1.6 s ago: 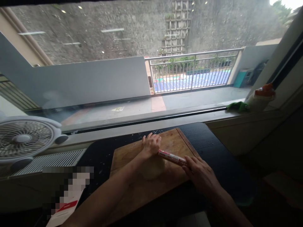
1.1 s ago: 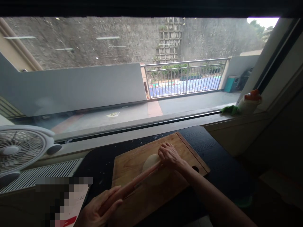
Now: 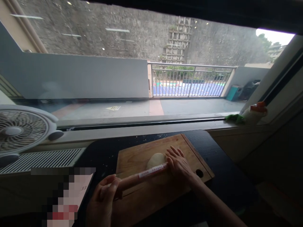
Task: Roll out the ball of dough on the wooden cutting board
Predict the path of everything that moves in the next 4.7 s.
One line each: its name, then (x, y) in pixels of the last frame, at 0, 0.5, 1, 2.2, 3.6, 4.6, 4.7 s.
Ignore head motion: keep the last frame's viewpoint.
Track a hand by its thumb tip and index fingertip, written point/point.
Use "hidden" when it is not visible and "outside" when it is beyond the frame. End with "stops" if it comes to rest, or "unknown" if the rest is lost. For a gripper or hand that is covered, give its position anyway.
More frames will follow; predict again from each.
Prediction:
left hand: (117, 181)/(115, 177) (115, 184)/(112, 177) (117, 179)/(112, 172) (113, 190)/(110, 188) (111, 192)/(109, 186) (119, 169)/(117, 162) (120, 172)/(120, 166)
right hand: (170, 159)/(165, 154) (173, 171)/(168, 159) (173, 173)/(168, 162) (177, 171)/(178, 165) (181, 157)/(176, 153) (167, 162)/(165, 154) (168, 176)/(167, 161)

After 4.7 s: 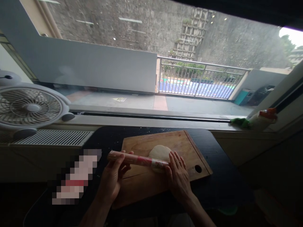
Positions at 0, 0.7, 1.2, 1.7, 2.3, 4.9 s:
wooden rolling pin with red and white label: (141, 161) (144, 157) (143, 165) (143, 166) (138, 166) (155, 173)
left hand: (125, 156)/(125, 151) (136, 153)/(137, 151) (127, 165)/(127, 160) (115, 169)/(116, 164) (116, 175)/(114, 170) (160, 220)/(165, 208)
right hand: (168, 166)/(169, 153) (171, 159)/(171, 149) (172, 156)/(170, 150) (170, 158)/(165, 150) (160, 141)/(158, 138) (154, 140)/(151, 134)

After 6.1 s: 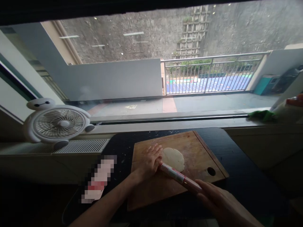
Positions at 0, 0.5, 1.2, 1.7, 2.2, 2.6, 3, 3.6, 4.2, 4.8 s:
wooden rolling pin with red and white label: (179, 177) (184, 170) (184, 173) (186, 175) (188, 175) (189, 179) (183, 190) (184, 188) (187, 182) (188, 182)
left hand: (162, 154)/(166, 147) (163, 156)/(166, 148) (162, 169)/(162, 154) (164, 168)/(164, 155) (166, 159)/(166, 150) (172, 152)/(171, 143) (165, 170)/(166, 156) (182, 167)/(184, 157) (186, 164)/(187, 155) (189, 166)/(190, 156)
right hand: (200, 193)/(192, 180) (205, 180)/(199, 171) (208, 168)/(203, 168) (208, 169)/(204, 172) (209, 180)/(203, 178) (206, 196)/(201, 184) (200, 213)/(195, 196) (208, 225)/(203, 202) (209, 216)/(205, 199) (212, 216)/(206, 199)

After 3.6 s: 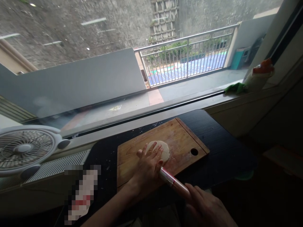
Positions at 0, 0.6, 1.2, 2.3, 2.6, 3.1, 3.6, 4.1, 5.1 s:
wooden rolling pin with red and white label: (169, 178) (171, 172) (172, 171) (174, 163) (176, 158) (177, 163) (174, 164) (177, 161) (179, 156)
left hand: (164, 159)/(166, 148) (168, 155)/(169, 146) (171, 156)/(172, 146) (176, 144)/(176, 136) (182, 135)/(181, 130) (166, 139)/(166, 133) (163, 141)/(164, 135) (168, 134)/(168, 129) (169, 136)/(170, 130)
right hand: (193, 203)/(187, 185) (194, 195)/(189, 181) (196, 194)/(190, 181) (198, 185)/(193, 173) (199, 180)/(195, 169) (198, 180)/(193, 167) (196, 183)/(192, 169) (197, 180)/(193, 166) (199, 172)/(196, 160)

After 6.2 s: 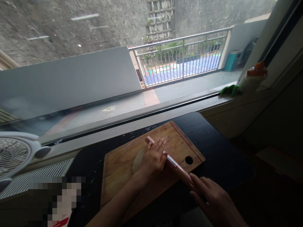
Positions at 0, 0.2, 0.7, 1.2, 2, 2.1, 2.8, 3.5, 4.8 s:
wooden rolling pin with red and white label: (172, 162) (169, 166) (168, 169) (167, 166) (162, 165) (161, 162) (153, 146) (157, 148) (157, 156)
left hand: (166, 154)/(167, 142) (155, 165)/(157, 151) (152, 151)/(153, 144) unknown
right hand: (196, 192)/(190, 174) (197, 192)/(190, 174) (193, 188)/(187, 172) (193, 188)/(186, 171) (184, 166)/(181, 156) (178, 159)/(176, 153) (150, 136)/(154, 134) unknown

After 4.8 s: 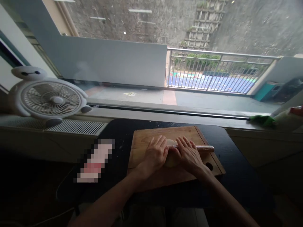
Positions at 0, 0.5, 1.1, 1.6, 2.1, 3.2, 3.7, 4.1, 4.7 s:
wooden rolling pin with red and white label: (185, 148) (185, 149) (184, 144) (185, 147) (186, 154) (153, 163) (155, 169) (150, 158) (149, 160)
left hand: (169, 145)/(168, 138) (168, 141)/(168, 135) (167, 136)/(167, 134) (165, 143)/(167, 136) (165, 156)/(168, 146) (140, 181)/(144, 166) (142, 193)/(147, 175) (133, 188)/(136, 169) (132, 193)/(135, 174)
right hand: (175, 146)/(176, 138) (174, 146)/(178, 137) (176, 140)/(177, 136) (176, 147)/(178, 139) (177, 161)/(178, 146) (159, 140)/(160, 135) (160, 145)/(160, 136) (144, 135)/(147, 130) (142, 136)/(145, 131)

